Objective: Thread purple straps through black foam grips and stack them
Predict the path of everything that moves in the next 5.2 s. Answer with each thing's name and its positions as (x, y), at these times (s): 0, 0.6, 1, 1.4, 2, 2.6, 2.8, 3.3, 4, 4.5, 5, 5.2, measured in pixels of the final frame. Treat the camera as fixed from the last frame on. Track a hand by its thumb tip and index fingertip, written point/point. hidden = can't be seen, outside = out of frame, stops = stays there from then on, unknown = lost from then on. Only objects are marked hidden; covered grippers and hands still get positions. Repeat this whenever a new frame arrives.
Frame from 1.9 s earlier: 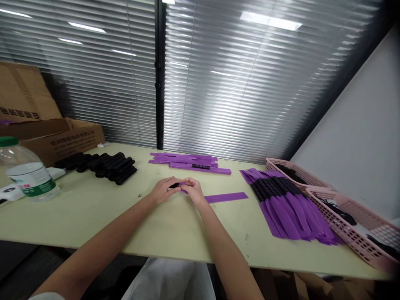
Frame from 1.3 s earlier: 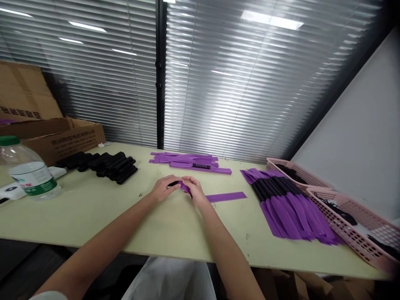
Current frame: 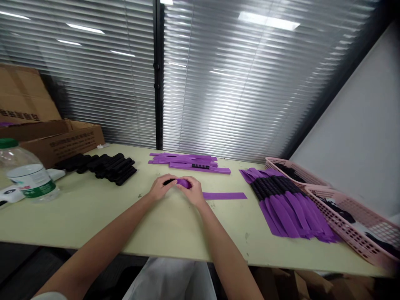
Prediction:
left hand: (176, 182)/(178, 180) (176, 183)/(179, 182) (174, 185)/(179, 183) (175, 188)/(179, 184) stops
right hand: (179, 185)/(179, 180) (179, 185)/(178, 182) (179, 186)/(178, 183) (178, 187)/(177, 184) (178, 190)/(179, 181) (179, 191)/(182, 181) (179, 190)/(180, 183) (179, 187)/(179, 188) (179, 187)/(179, 188) (179, 189)/(178, 190) (182, 187)/(180, 187) (183, 186)/(181, 186)

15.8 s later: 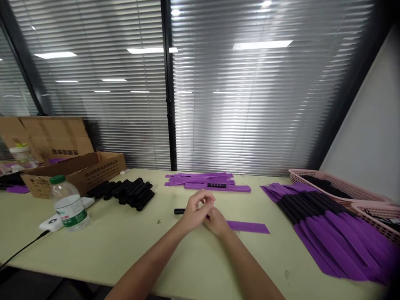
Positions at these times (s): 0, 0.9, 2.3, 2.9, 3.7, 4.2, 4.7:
black foam grip: hidden (186, 211) (188, 212) (187, 210) (192, 207) (189, 199) (191, 199)
left hand: (212, 201)/(213, 204) (197, 205)/(199, 208) (201, 217)/(203, 212) (195, 205)/(198, 205) (184, 205)/(185, 202) (181, 190)/(180, 192) (182, 191)/(180, 191)

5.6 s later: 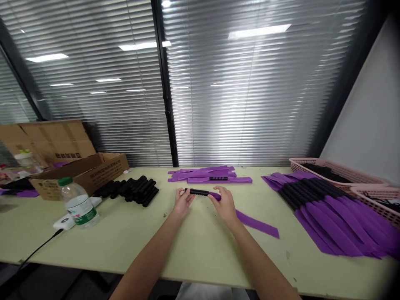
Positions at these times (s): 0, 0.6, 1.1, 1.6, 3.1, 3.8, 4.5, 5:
purple strap: (231, 209) (233, 216) (238, 217) (238, 217) (221, 194) (216, 195) (207, 198) (203, 199)
black foam grip: (198, 193) (201, 200) (204, 201) (206, 200) (212, 192) (219, 202) (211, 203) (205, 205)
left hand: (190, 189)/(183, 191) (192, 191)/(188, 194) (195, 193)/(192, 194) (195, 193)/(193, 194) (184, 183)/(183, 184) (178, 189)/(177, 191) (193, 205)/(193, 197) (196, 207)/(196, 204)

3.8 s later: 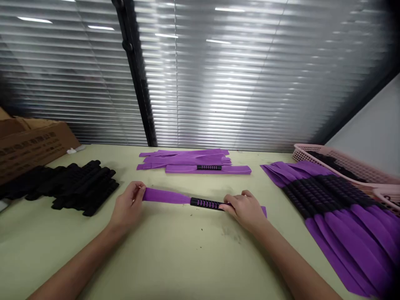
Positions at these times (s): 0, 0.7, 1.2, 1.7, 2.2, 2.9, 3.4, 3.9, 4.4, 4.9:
purple strap: (205, 203) (190, 208) (184, 211) (182, 213) (182, 213) (182, 213) (182, 213) (184, 217) stops
black foam grip: (207, 204) (196, 208) (188, 212) (184, 211) stops
left hand: (146, 188)/(145, 189) (169, 213)/(170, 199) (173, 217)/(174, 208) (161, 202)/(165, 192) (103, 172)/(106, 171) (139, 189)/(141, 179) (154, 200)/(156, 187) (155, 202)/(158, 188) (155, 202)/(157, 188) (137, 187)/(136, 179)
right hand: (220, 204)/(227, 204) (213, 211)/(211, 206) (206, 217)/(209, 212) (223, 200)/(220, 189) (270, 180)/(264, 174) (234, 194)/(231, 187) (211, 214)/(205, 205) (203, 218)/(198, 209) (203, 219)/(196, 212) (209, 217)/(204, 211)

